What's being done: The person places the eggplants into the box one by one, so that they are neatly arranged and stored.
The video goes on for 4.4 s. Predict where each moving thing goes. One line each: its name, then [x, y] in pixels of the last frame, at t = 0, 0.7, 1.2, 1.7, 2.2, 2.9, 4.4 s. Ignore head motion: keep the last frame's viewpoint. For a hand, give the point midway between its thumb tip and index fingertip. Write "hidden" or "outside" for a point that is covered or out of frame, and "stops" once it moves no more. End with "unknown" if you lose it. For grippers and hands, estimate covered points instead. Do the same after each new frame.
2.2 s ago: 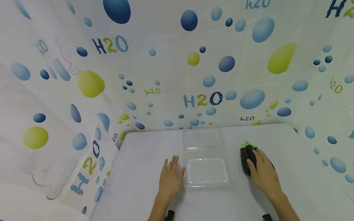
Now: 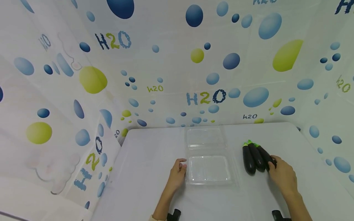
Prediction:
dark purple eggplant with green stem: [266, 156] [267, 155] [267, 152] [267, 148] [263, 143] [258, 138] [238, 137]
right hand: [268, 160] [269, 159] [269, 156] [269, 152] [265, 147] [260, 141] [239, 139]

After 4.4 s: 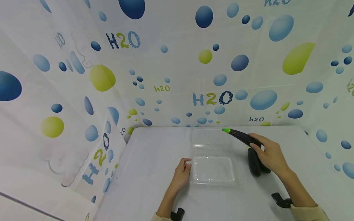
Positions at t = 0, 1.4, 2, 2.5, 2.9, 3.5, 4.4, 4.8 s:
dark purple eggplant with green stem: [244, 138] [229, 140] [223, 143] [220, 145] [216, 147] [213, 151] [211, 154] [212, 156]
right hand: [245, 141] [232, 141] [224, 143] [221, 144] [217, 145] [213, 149] [210, 152] [210, 153]

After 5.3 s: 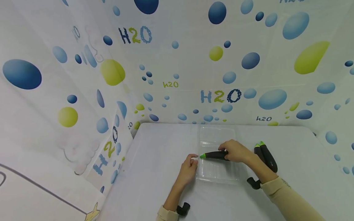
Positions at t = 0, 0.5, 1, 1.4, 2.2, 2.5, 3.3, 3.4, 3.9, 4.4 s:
right hand: [218, 154] [219, 154] [218, 153] [217, 152] [230, 144] [238, 143] [255, 147] [256, 149] [267, 157] [268, 159]

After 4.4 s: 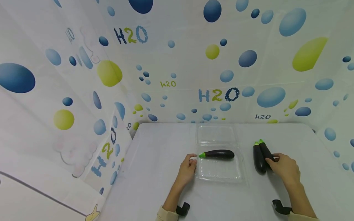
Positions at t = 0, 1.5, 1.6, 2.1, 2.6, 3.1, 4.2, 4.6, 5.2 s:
dark purple eggplant with green stem: [267, 154] [269, 146] [269, 145] [269, 143] [269, 139] [266, 136] [258, 133] [252, 131] [245, 132]
right hand: [267, 157] [270, 152] [269, 151] [270, 149] [270, 146] [268, 143] [260, 140] [255, 137] [248, 136]

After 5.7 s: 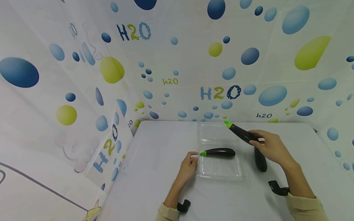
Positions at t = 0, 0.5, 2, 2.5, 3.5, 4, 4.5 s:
dark purple eggplant with green stem: [243, 134] [239, 136] [228, 141] [225, 145] [221, 153] [220, 156] [219, 158]
right hand: [246, 137] [242, 138] [231, 141] [228, 144] [223, 153] [222, 156] [219, 158]

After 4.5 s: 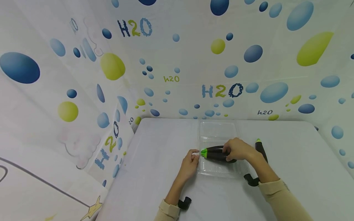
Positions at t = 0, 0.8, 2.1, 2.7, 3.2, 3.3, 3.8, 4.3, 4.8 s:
dark purple eggplant with green stem: [261, 152] [261, 152] [261, 152] [261, 152] [261, 152] [261, 152] [261, 152] [258, 160] [257, 158]
right hand: [220, 157] [219, 157] [233, 148] [246, 146] [252, 152] [253, 152] [257, 154] [258, 156] [256, 157]

